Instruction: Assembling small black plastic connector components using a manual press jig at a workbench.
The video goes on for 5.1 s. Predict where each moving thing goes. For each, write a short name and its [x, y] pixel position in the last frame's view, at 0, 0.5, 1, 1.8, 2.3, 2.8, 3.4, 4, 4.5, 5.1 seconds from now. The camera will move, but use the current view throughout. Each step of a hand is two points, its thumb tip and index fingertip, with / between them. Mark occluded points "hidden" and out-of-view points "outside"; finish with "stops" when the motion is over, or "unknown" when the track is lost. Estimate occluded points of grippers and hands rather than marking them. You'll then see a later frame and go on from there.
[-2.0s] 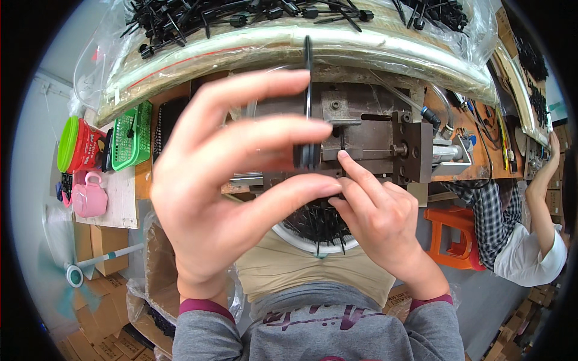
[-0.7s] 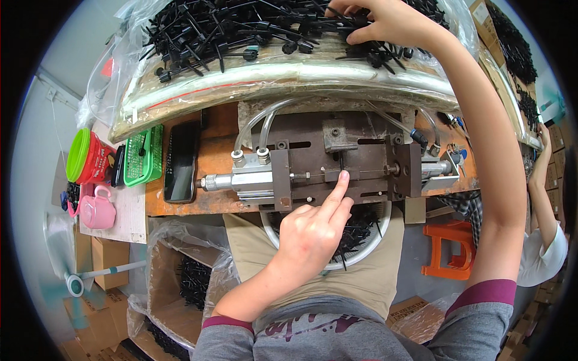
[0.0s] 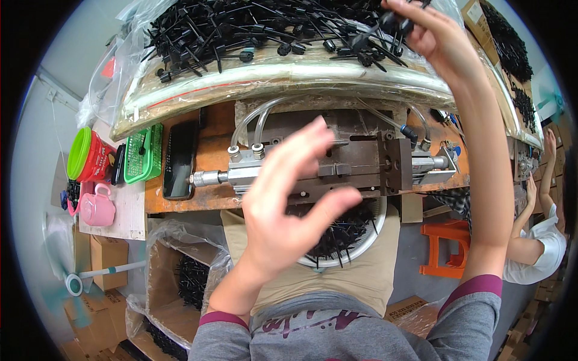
bunch of black plastic connectors: [388, 23] [349, 172] [358, 217] [291, 196] [316, 222] [339, 207] [269, 205] [296, 208] [295, 197] [330, 165]
black plastic stem connector: hidden hidden [382, 228] [334, 164] hidden hidden hidden hidden hidden hidden
black plastic stem connector: hidden hidden hidden hidden [311, 223] [314, 230] [332, 163] [331, 173] hidden hidden
black plastic stem connector: hidden hidden hidden hidden hidden hidden hidden [308, 201] [334, 160] hidden
left hand: [359, 201]/[326, 134] [350, 188]/[344, 160] [345, 226]/[358, 203] [300, 214]/[315, 210] [328, 227]/[339, 215] [327, 225]/[328, 189] [287, 211]/[306, 214] [314, 212]/[335, 193] [318, 229]/[296, 166] [335, 222]/[333, 206]
right hand: [394, 5]/[391, 12] [351, 182]/[337, 147] [364, 248]/[370, 215] [336, 213]/[337, 198] [329, 254]/[326, 232] [308, 251]/[320, 219] [345, 218]/[341, 201] [342, 260]/[332, 235] [342, 215]/[341, 200] [361, 59]/[380, 32]

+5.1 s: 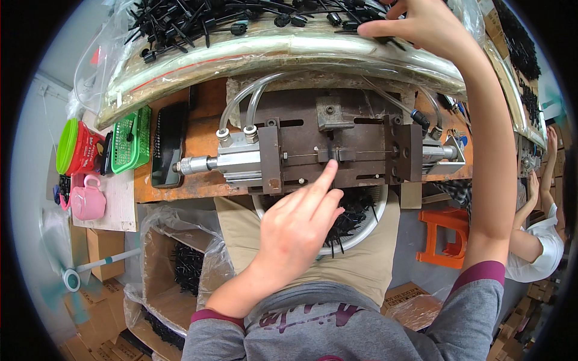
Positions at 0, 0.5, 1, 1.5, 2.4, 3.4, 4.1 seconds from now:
bunch of black plastic connectors: [332, 150] [338, 145] [339, 155] [353, 210] hidden hidden hidden
bunch of black plastic connectors: hidden [395, 19] [412, 20] [417, 19] [382, 141] [420, 201] [441, 157]
left hand: [337, 212]/[335, 195] [339, 204]/[338, 189] [341, 218]/[339, 204] [347, 254]/[346, 236] [340, 193]/[365, 170] [339, 216]/[345, 187] [335, 210]/[339, 192]
right hand: [371, 35]/[393, 10] [399, 37]/[392, 16] [403, 32]/[410, 22] [403, 25]/[413, 19] [363, 168]/[362, 163] [414, 173]/[425, 158] [434, 148]/[440, 132]

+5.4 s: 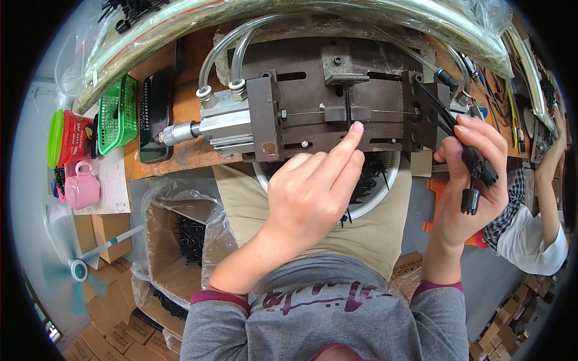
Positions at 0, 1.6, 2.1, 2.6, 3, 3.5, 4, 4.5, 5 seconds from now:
bunch of black plastic connectors: [465, 152] [445, 177] [393, 165] [445, 171] [397, 185] [463, 152] [398, 134] [347, 102] hidden
black plastic stem connector: hidden [347, 104] [349, 133] hidden hidden hidden hidden hidden hidden
black plastic stem connector: hidden hidden [385, 199] [347, 103] [345, 132] hidden hidden hidden hidden
black plastic stem connector: hidden hidden hidden hidden [398, 207] [349, 102] [349, 121] hidden hidden
left hand: [348, 174]/[348, 157] [346, 173]/[351, 152] [378, 224]/[378, 185] [349, 171]/[353, 150] [376, 219]/[389, 193] [346, 169]/[348, 150] [349, 194]/[356, 172] outside [376, 74]/[389, 35]
right hand: [437, 144]/[456, 127] [423, 154]/[435, 137] [388, 169]/[387, 142] [433, 148]/[438, 123] [397, 153]/[389, 106] [468, 169]/[471, 104] [391, 169]/[397, 149] [363, 165]/[356, 157] [429, 24]/[426, 4]

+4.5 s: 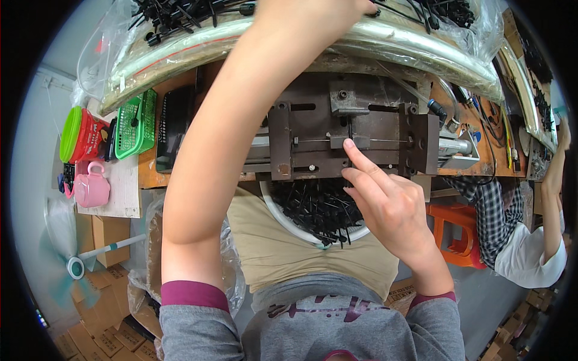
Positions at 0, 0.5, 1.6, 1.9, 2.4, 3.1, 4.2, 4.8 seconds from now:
black plastic stem connector: hidden [376, 43] [375, 161] [371, 190] [332, 196] [120, 219] hidden hidden
black plastic stem connector: hidden hidden hidden hidden hidden hidden [319, 1] [358, 108]
left hand: [363, 2]/outside [374, 110]/[386, 78] [350, 187]/[353, 154] [346, 219]/[354, 198] [323, 223]/[332, 215] [133, 216]/[128, 217] [323, 7]/outside [350, 179]/[363, 147]
right hand: [363, 187]/[356, 180] [423, 61]/[421, 43] [412, 134]/[400, 110] [410, 158]/[376, 148] [341, 161]/[324, 165] unknown

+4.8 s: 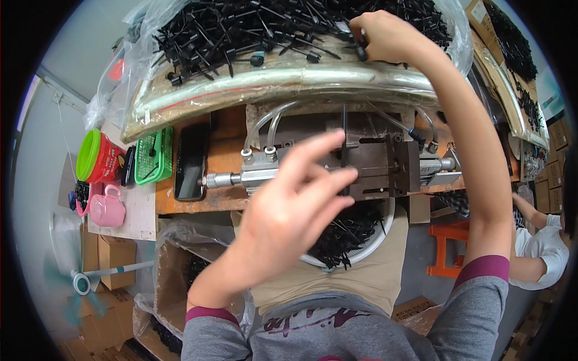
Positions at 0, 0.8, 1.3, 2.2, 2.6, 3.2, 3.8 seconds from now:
black plastic stem connector: [345, 144] [345, 161] hidden hidden hidden hidden hidden
bunch of black plastic connectors: [359, 43] [370, 49] [369, 150] [409, 175] [393, 190] [420, 168] [407, 167]
black plastic stem connector: hidden hidden hidden [344, 162] [342, 202] hidden hidden
left hand: [343, 202]/[350, 175] [346, 216]/[347, 200] [354, 211]/[337, 147] [346, 218]/[347, 200] [366, 241]/[374, 216] [347, 217]/[347, 201] [359, 253]/[375, 229]
right hand: [372, 54]/[365, 40] [391, 55]/[384, 45] [382, 142]/[367, 113] [414, 151]/[402, 159] [386, 170]/[376, 180] [420, 162]/[414, 153] [400, 162]/[394, 160]

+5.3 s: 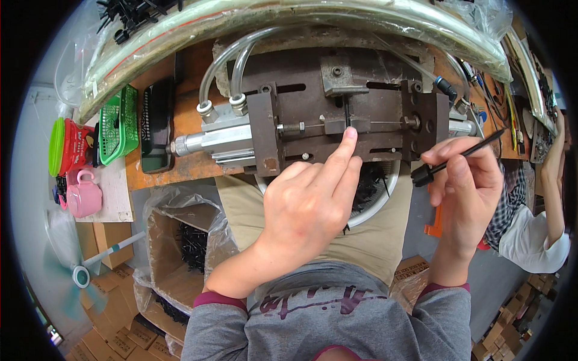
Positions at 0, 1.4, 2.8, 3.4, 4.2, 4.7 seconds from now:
bunch of black plastic connectors: [454, 159] [341, 117] [356, 155] hidden hidden hidden
bunch of black plastic connectors: hidden outside outside [441, 158] [447, 141] [448, 153]
black plastic stem connector: hidden hidden hidden [400, 222] [345, 114] [350, 144]
left hand: [346, 184]/[351, 162] [343, 185]/[344, 170] [360, 212]/[360, 189] [374, 250]/[384, 193] [344, 184]/[350, 163] [373, 253]/[378, 222]
right hand: [445, 154]/[441, 151] outside outside [421, 167]/[421, 150] [460, 134]/[449, 119] [453, 133]/[432, 126]

